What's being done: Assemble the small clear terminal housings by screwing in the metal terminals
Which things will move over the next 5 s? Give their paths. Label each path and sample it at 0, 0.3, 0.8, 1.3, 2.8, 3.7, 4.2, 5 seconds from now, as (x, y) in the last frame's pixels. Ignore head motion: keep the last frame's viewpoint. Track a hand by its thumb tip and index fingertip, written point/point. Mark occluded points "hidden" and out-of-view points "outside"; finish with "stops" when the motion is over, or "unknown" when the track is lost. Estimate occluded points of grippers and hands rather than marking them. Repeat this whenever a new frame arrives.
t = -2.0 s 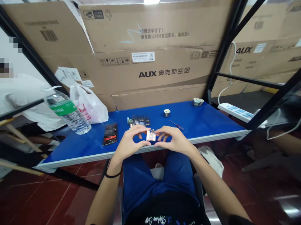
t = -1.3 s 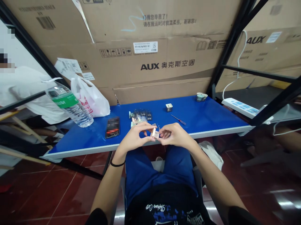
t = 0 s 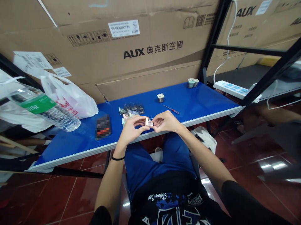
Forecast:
white terminal block with copper coil: (148, 122) (148, 122) (148, 120) (143, 103) (142, 101) (142, 102) (142, 102) (145, 103)
clear plastic housing cover: (151, 123) (151, 122) (151, 121) (146, 103) (145, 102) (145, 104) (144, 104) (148, 104)
left hand: (151, 128)/(149, 119) (152, 127)/(148, 119) (150, 125)/(148, 118) (145, 108)/(144, 101) (144, 103)/(143, 99) (145, 105)/(143, 101) (145, 105)/(142, 101) (146, 108)/(145, 103)
right hand: (154, 128)/(152, 125) (154, 127)/(152, 124) (153, 126)/(152, 123) (147, 109)/(148, 105) (145, 106)/(146, 101) (145, 107)/(147, 104) (144, 107)/(146, 103) (146, 106)/(150, 104)

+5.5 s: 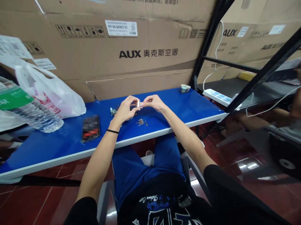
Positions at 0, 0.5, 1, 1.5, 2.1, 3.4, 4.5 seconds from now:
white terminal block with copper coil: (139, 104) (138, 103) (123, 104) (126, 124) (126, 123) hidden hidden
clear plastic housing cover: (142, 104) (143, 100) (143, 110) (134, 118) (134, 117) stops
white terminal block with metal contacts: hidden hidden (154, 99) (154, 99) (154, 99) (146, 104) (135, 119)
smoky clear housing cover: hidden hidden hidden (154, 103) (154, 103) (147, 107) (132, 121)
left hand: (140, 108)/(140, 102) (138, 106)/(136, 101) (125, 107)/(124, 100) (128, 127)/(126, 121) (125, 126)/(122, 117) (129, 119)/(126, 108) (137, 125)/(135, 117)
right hand: (140, 106)/(144, 104) (143, 101)/(148, 98) (142, 111)/(141, 110) (132, 119)/(135, 118) (135, 116)/(133, 118) (144, 111)/(143, 98) (138, 122)/(133, 118)

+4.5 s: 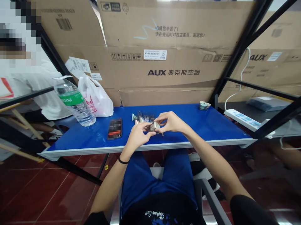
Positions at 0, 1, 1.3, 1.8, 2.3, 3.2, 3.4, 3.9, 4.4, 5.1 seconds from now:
white terminal block with metal contacts: (156, 126) (167, 111) (176, 109) (172, 119) (161, 115) (153, 126) (151, 126) (113, 130) (152, 127) (155, 128)
smoky clear housing cover: (152, 128) (152, 120) (160, 109) (159, 118) stops
small red-handled screwdriver: (182, 126) (182, 126) (182, 126) hidden hidden (189, 121) (191, 122) (298, 127) (188, 126) (181, 119)
left hand: (155, 133)/(154, 125) (155, 124)/(155, 114) (161, 114)/(163, 108) (166, 114)/(169, 108) (165, 122)/(166, 113) (157, 132)/(155, 124) (155, 132)/(154, 124) (117, 136)/(116, 123) (155, 132)/(153, 120) (157, 133)/(155, 123)
right hand: (157, 130)/(153, 126) (168, 110)/(167, 108) (178, 108)/(176, 107) (171, 118)/(172, 113) (167, 115)/(167, 111) (191, 116)/(191, 118) (192, 118)/(193, 120) outside (194, 120)/(197, 112) (186, 117)/(190, 110)

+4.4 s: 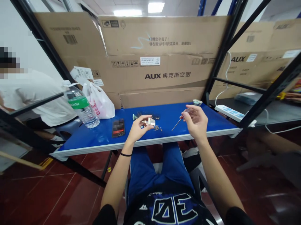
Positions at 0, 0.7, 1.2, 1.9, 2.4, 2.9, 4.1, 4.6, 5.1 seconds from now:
white terminal block with metal contacts: (151, 122) (154, 124) (149, 122) (150, 121) (155, 122) (159, 125) (158, 125) (156, 124) (155, 125)
small red-handled screwdriver: (181, 119) (175, 114) (176, 111) (173, 112) (173, 114) (173, 116) (170, 118) (166, 117) (165, 118)
left hand: (154, 127)/(152, 117) (156, 128)/(154, 121) (152, 126)/(149, 118) (152, 125)/(150, 116) (158, 127)/(156, 119) (163, 131)/(160, 121) (163, 130)/(159, 121) (160, 128)/(157, 120) (158, 129)/(156, 122)
right hand: (184, 113)/(186, 107) (178, 111)/(181, 106) (178, 108)/(181, 104) (174, 109)/(177, 105) (176, 110)/(179, 107) (176, 113)/(180, 109) (172, 116)/(174, 112) (166, 116)/(167, 108) (164, 115)/(164, 110)

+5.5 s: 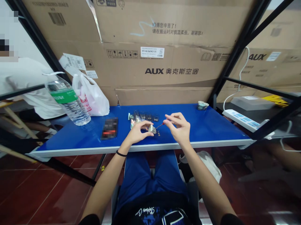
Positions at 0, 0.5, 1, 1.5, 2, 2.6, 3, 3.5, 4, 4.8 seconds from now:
right hand: (164, 121)/(165, 115) (164, 121)/(166, 116) (168, 119)/(166, 112) (166, 121)/(166, 110) (163, 121)/(164, 113) (165, 120)/(168, 111) (167, 117)/(168, 112) (167, 118)/(168, 109) (165, 121)/(165, 111) (167, 119)/(167, 110)

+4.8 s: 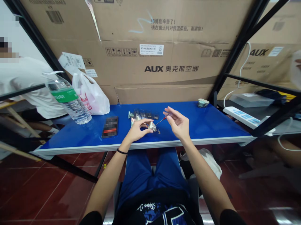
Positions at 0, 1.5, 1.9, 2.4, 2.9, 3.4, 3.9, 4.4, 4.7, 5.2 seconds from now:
white terminal block with metal contacts: (152, 127) (152, 125) (152, 126) (152, 125) (152, 124) (147, 121) (148, 121) (151, 122) (153, 124) (153, 125)

